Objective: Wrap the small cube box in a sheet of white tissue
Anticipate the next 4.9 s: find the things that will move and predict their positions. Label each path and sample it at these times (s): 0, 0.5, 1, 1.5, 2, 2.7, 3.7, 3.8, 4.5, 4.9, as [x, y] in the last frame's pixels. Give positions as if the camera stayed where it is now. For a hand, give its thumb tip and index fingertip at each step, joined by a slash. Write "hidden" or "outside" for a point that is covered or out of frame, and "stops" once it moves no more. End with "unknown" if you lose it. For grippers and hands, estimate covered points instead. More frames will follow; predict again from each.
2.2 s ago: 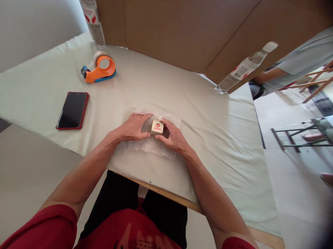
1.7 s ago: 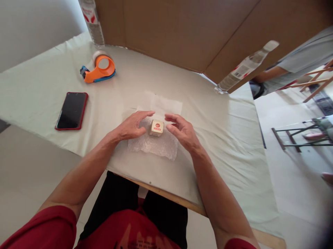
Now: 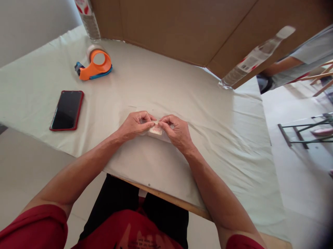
small cream cube box with red logo: [156, 129] [156, 130] [153, 130] hidden hidden hidden hidden hidden [160, 131] [162, 133]
white translucent wrapping sheet: [159, 133] [160, 126] [160, 115] [161, 116] [160, 116] [164, 114] [171, 113] [171, 113] [170, 123] [170, 123]
left hand: [155, 124]/[148, 126] [157, 125]/[150, 127] [157, 124]/[150, 126] [147, 123]/[148, 120] [137, 119]/[133, 120] [143, 123]/[136, 123] [150, 127]/[154, 124] [151, 128]/[155, 126] [153, 128]/[157, 127] [155, 131]/[160, 130]
right hand: [160, 122]/[160, 126] [166, 120]/[167, 124] [157, 131]/[154, 129] [155, 131]/[153, 130] [158, 130]/[152, 130] [155, 130]/[151, 131] [156, 131]/[153, 122] [157, 131]/[153, 122] [174, 135]/[182, 124] [171, 132]/[181, 119]

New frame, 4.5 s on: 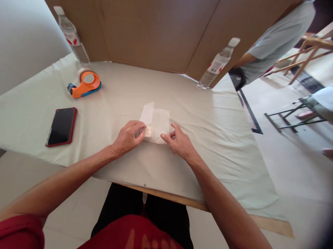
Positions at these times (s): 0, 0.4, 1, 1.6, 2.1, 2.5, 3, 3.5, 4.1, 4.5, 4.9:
white translucent wrapping sheet: [156, 124] [156, 124] [156, 122] [151, 121] [148, 118] [149, 122] [150, 123] [150, 121] [149, 129] [148, 138] [149, 128]
left hand: [142, 131]/[146, 129] [144, 134]/[148, 132] [146, 134]/[150, 133] [146, 134]/[151, 131] [146, 134]/[146, 127] [146, 134]/[147, 129] [146, 133]/[151, 131] [146, 133]/[152, 129] [146, 132]/[145, 118] [143, 135]/[145, 133] [144, 133]/[146, 127]
right hand: [162, 135]/[169, 124] [159, 132]/[168, 120] [158, 131]/[166, 116] [152, 126]/[160, 115] [150, 137]/[147, 116] [160, 124]/[161, 117] [151, 119]/[153, 114] [150, 115]/[151, 114] [149, 127]/[148, 127] [149, 146]/[145, 136] [150, 129]/[148, 126]

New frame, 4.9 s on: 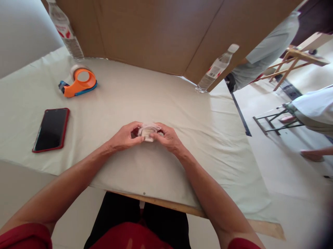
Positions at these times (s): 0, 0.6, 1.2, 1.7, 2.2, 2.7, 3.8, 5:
small cream cube box with red logo: [149, 133] [145, 140] [144, 141] [144, 141] [144, 141] [145, 142] [143, 142] [144, 140]
white translucent wrapping sheet: [149, 132] [145, 136] [144, 136] [144, 137] [144, 138] [143, 140] stops
left hand: [144, 138]/[146, 131] [147, 135]/[146, 131] [145, 134]/[142, 126] [146, 135]/[143, 124] [146, 134]/[145, 126] [146, 135]/[146, 127] [144, 134]/[146, 136] [137, 130]/[139, 127]
right hand: [150, 134]/[148, 130] [149, 130]/[147, 125] [144, 138]/[148, 122] [145, 137]/[147, 120] [146, 134]/[147, 122] [146, 131]/[145, 127] [146, 137]/[142, 139] [157, 130]/[154, 125]

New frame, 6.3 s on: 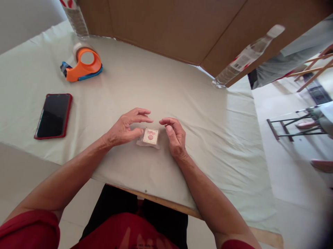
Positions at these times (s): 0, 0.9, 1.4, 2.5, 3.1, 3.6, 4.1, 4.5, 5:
small cream cube box with red logo: [150, 137] [152, 135] [152, 134] [151, 143] [196, 140] stops
white translucent wrapping sheet: [149, 139] [152, 136] [152, 135] [152, 131] [149, 129] [157, 123] [153, 120] stops
left hand: [143, 131]/[154, 124] [149, 142]/[157, 118] [151, 143]/[156, 118] [150, 132]/[151, 103] [148, 120]/[144, 124] [142, 113]/[136, 114] [134, 116]/[132, 115] [130, 111]/[128, 102] [143, 115]/[142, 107]
right hand: [168, 126]/[162, 122] [167, 127]/[163, 122] [152, 134]/[155, 126] [163, 99]/[161, 103] [149, 125]/[158, 119] [166, 116]/[164, 120] [172, 114]/[169, 116] [179, 115]/[183, 109] [163, 123]/[162, 118]

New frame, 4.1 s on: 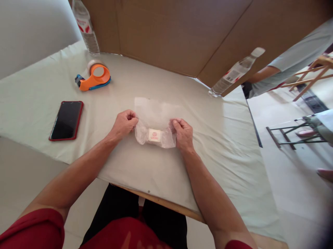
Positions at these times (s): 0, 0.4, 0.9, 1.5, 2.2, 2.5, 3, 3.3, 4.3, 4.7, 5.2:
small cream cube box with red logo: [154, 136] [154, 136] [154, 136] [154, 136] [154, 136] [154, 136] [154, 136] [154, 136] [154, 136] [190, 141] [151, 134]
white translucent wrapping sheet: [156, 124] [157, 124] [155, 125] [154, 143] [151, 138] stops
left hand: [138, 121]/[136, 120] [134, 116]/[133, 109] [146, 121]/[145, 113] [146, 138]/[152, 116] [149, 153]/[154, 124] [149, 154]/[154, 123] [146, 147]/[148, 120] [146, 147]/[148, 121] [146, 139]/[146, 117] [142, 139]/[146, 120] [141, 140]/[146, 119]
right hand: [172, 120]/[170, 121] [179, 120]/[182, 115] [165, 127]/[163, 124] [160, 143]/[159, 135] [201, 146]/[206, 134] [159, 142]/[160, 128] [156, 141]/[161, 128] [156, 142]/[163, 129] [182, 145]/[184, 127] [180, 143]/[183, 129] [151, 140]/[152, 121]

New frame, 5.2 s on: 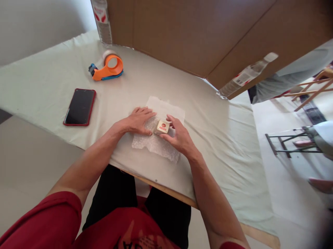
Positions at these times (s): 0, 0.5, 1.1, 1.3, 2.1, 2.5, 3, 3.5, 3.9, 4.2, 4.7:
white translucent wrapping sheet: [158, 135] [158, 135] [158, 135] [164, 138] [167, 117] [169, 115] [169, 117] [170, 112] [170, 114] [169, 116] [168, 117]
left hand: [150, 133]/[155, 114] [149, 132]/[156, 115] [152, 130]/[166, 116] [153, 132]/[166, 117] [162, 131]/[159, 125] [161, 125]/[156, 128] [163, 125]/[156, 127] [163, 125]/[157, 126] [154, 127]/[157, 121] [154, 123]/[154, 119] [145, 124]/[137, 119]
right hand: [160, 134]/[162, 116] [162, 135]/[162, 121] [159, 159]/[157, 147] [159, 154]/[157, 148] [167, 127]/[167, 130] [165, 125]/[166, 127] [166, 124]/[167, 127] [169, 127]/[164, 127] [158, 134]/[158, 131] stops

